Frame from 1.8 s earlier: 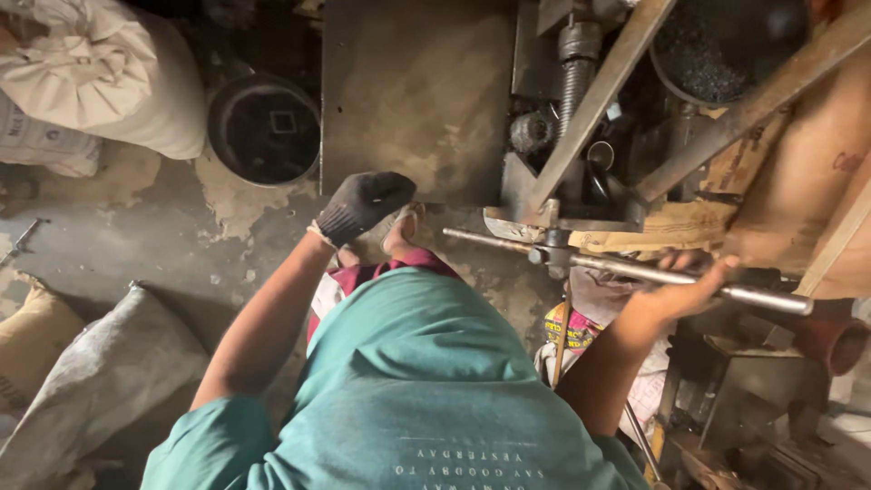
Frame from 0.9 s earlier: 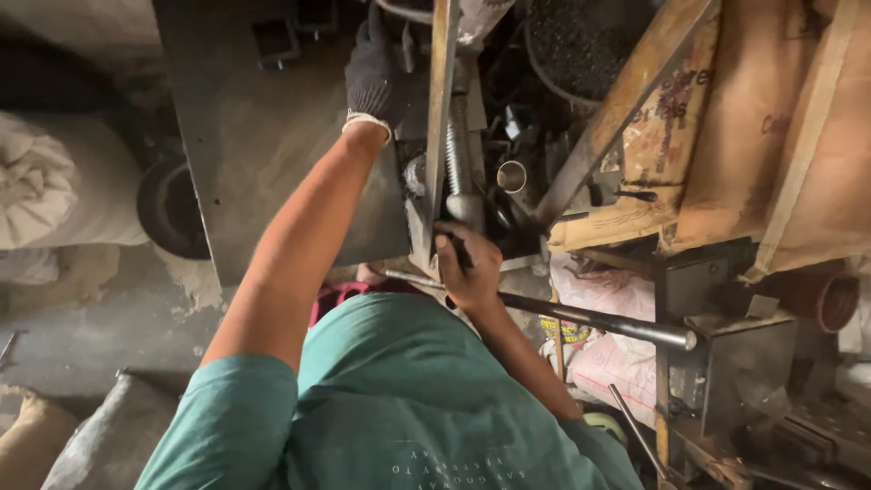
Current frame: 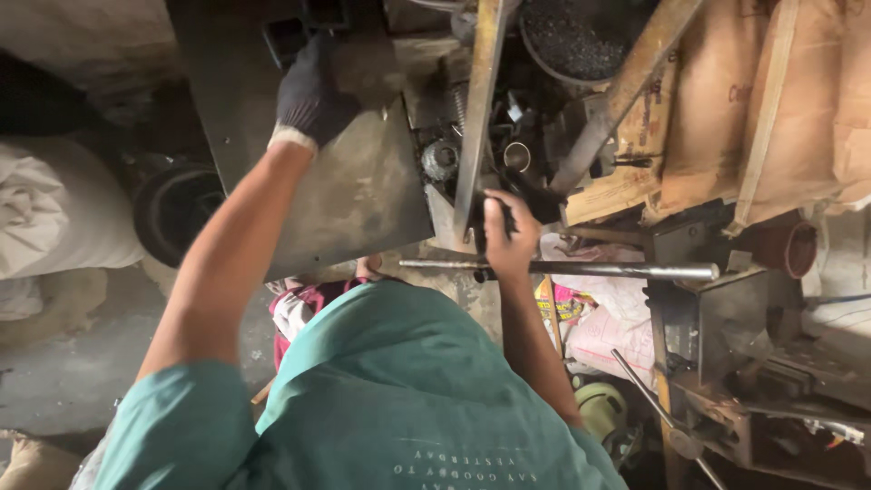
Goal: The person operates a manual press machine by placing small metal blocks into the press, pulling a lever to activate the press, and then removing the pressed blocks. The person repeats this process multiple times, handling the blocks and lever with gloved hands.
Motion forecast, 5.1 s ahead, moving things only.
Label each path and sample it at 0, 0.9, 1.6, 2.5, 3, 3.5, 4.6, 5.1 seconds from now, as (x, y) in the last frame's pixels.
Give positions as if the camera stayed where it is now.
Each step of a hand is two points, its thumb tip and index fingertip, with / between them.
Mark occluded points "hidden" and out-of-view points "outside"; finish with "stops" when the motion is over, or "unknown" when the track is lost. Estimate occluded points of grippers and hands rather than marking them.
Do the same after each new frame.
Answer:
metal mold block with pins: hidden (312, 160) (305, 159) (305, 159) (305, 159) (291, 162) (349, 193) (297, 188)
flat metal mold cover plate: hidden (326, 168) (349, 207) (406, 83) hidden hidden hidden hidden
left hand: (377, 90)/(343, 41) (279, 158)/(260, 130) (346, 240)/(331, 206) (408, 96)/(412, 80) (333, 122)/(326, 93) (332, 196)/(288, 127) (358, 224)/(357, 170) (228, 153)/(242, 135)
right hand: (490, 204)/(490, 196) (293, 194)/(338, 127) (466, 218)/(477, 192) (501, 202)/(505, 196) (499, 201)/(501, 196) (496, 199)/(500, 196) (480, 219)/(477, 216) (336, 185)/(330, 187)

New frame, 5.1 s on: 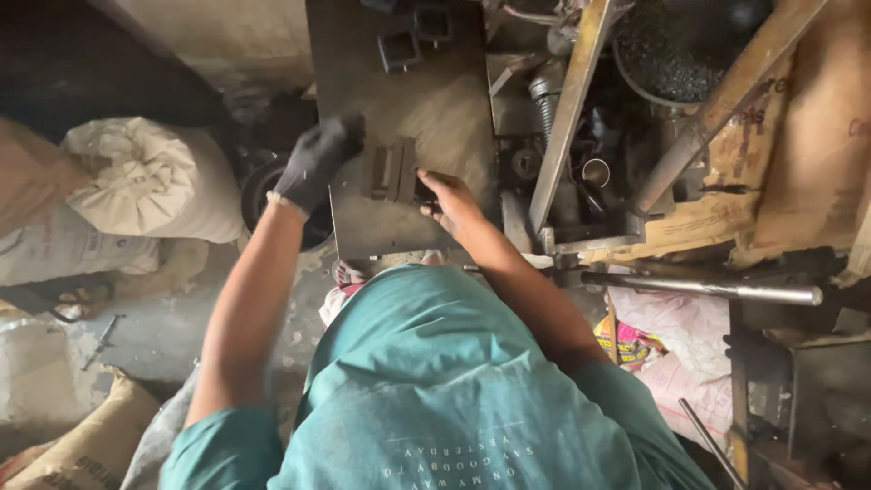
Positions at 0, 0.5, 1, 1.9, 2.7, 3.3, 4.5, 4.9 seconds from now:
metal mold block with pins: (388, 170) (400, 155) (409, 175) (413, 164) (408, 163) (408, 163) (426, 192) (416, 177)
flat metal mold cover plate: hidden hidden hidden hidden (505, 82) (481, 139) (424, 177) (417, 171)
black square plastic piece: (423, 188) (448, 164) (553, 207) (610, 116) (594, 118) stops
left hand: (340, 129)/(351, 116) (410, 151)/(398, 115) (417, 169)/(439, 137) (426, 170)/(400, 125) (503, 93)/(502, 58) (480, 145)/(475, 128) (415, 161)/(411, 163) (419, 226)/(374, 162)
right hand: (423, 171)/(417, 173) (448, 177)/(449, 176) (587, 210)/(574, 225) (607, 129)/(610, 126) (575, 199)/(582, 195) (508, 233)/(511, 201) (455, 194)/(433, 192) (538, 214)/(517, 200)

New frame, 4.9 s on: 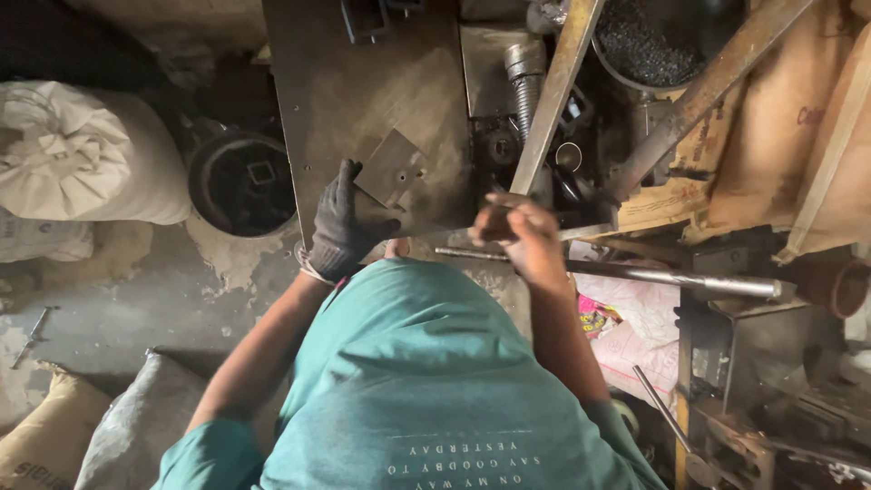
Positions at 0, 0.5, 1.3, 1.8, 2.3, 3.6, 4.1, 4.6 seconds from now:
metal mold block with pins: (392, 174) (394, 155) (469, 37) (477, 50) hidden hidden hidden hidden
flat metal mold cover plate: (392, 166) (394, 150) (467, 35) (475, 43) hidden hidden hidden hidden
left hand: (394, 224)/(345, 157) (409, 177)/(368, 133) (479, 52)/outside (462, 79)/(452, 38) (362, 198)/(374, 176) unknown
right hand: (518, 213)/(496, 198) (545, 187)/(554, 184) (548, 187)/(553, 189) (556, 192)/(565, 189) (537, 186)/(550, 197) (554, 179)/(570, 178) stops

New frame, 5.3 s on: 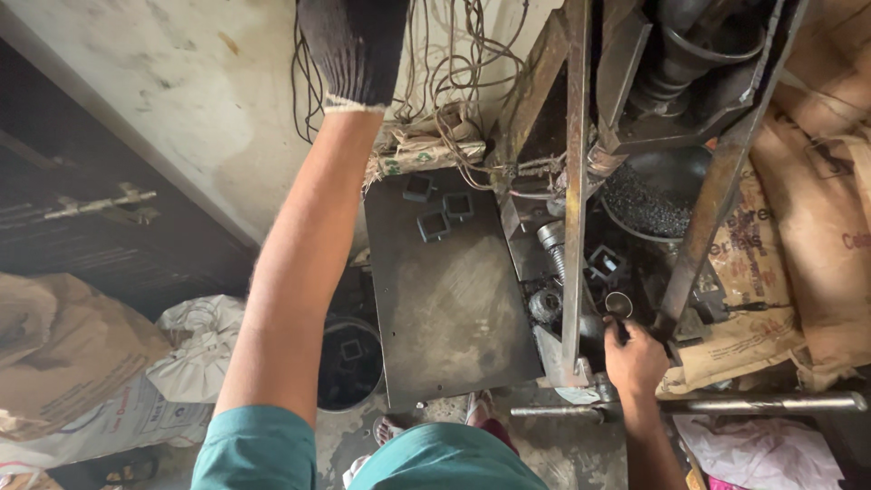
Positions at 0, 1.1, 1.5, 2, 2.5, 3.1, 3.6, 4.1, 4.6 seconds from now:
long steel press handle bar: (687, 406) (687, 406) (687, 406) (687, 406) (687, 406) (687, 406) (687, 406) (729, 428) (715, 426)
right hand: (610, 321)/(624, 322) (611, 322)/(621, 326) (607, 322)/(618, 330) (612, 327)/(620, 331) (628, 343)/(621, 340) outside (679, 447)/(682, 455) (864, 421)/outside (833, 394)/(822, 383)

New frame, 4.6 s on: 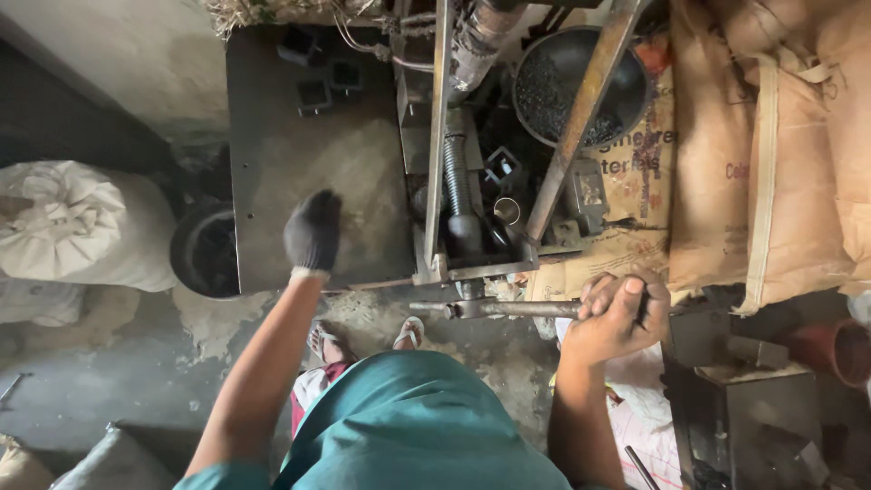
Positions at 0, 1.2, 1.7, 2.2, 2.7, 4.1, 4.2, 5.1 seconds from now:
long steel press handle bar: (524, 309) (519, 306) (436, 306) (408, 318) (488, 291) (429, 288) (434, 285) (442, 297)
small black switch lever: (619, 223) (619, 223) (619, 223) (619, 223) (619, 223) (619, 223) (619, 223) (597, 192)
left hand: (337, 198)/(333, 191) (398, 129)/(392, 109) (286, 257)/(287, 236) (293, 261)/(291, 241) (296, 261)/(293, 242) (313, 321)/(295, 309) (321, 325)/(305, 310) (344, 335)/(327, 330)
right hand: (637, 281)/(633, 271) (673, 276)/(673, 267) (555, 298)/(598, 275) (451, 331)/(430, 327) (620, 267)/(615, 275) (610, 254)/(599, 242) (609, 253)/(598, 242) (586, 192)/(591, 178)

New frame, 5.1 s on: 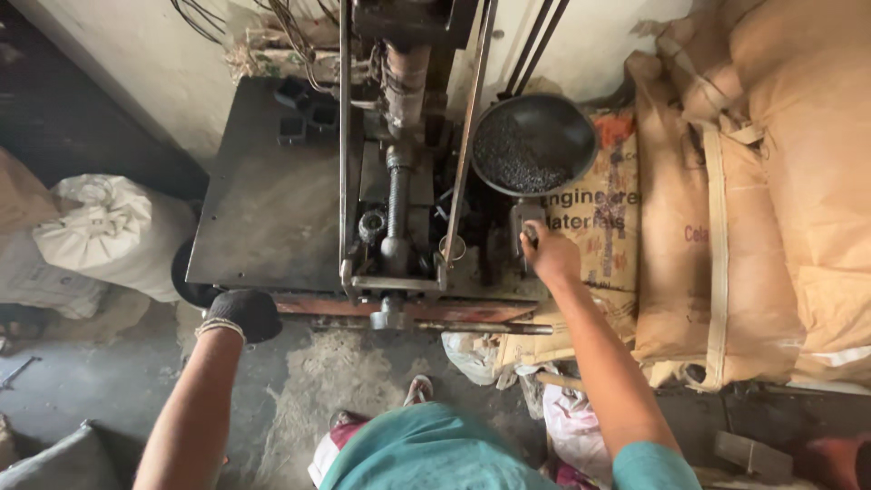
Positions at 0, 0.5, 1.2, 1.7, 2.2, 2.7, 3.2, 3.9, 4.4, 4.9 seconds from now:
small black switch lever: (532, 234) (539, 212) stops
right hand: (522, 234)/(530, 222) (536, 210)/(541, 203) stops

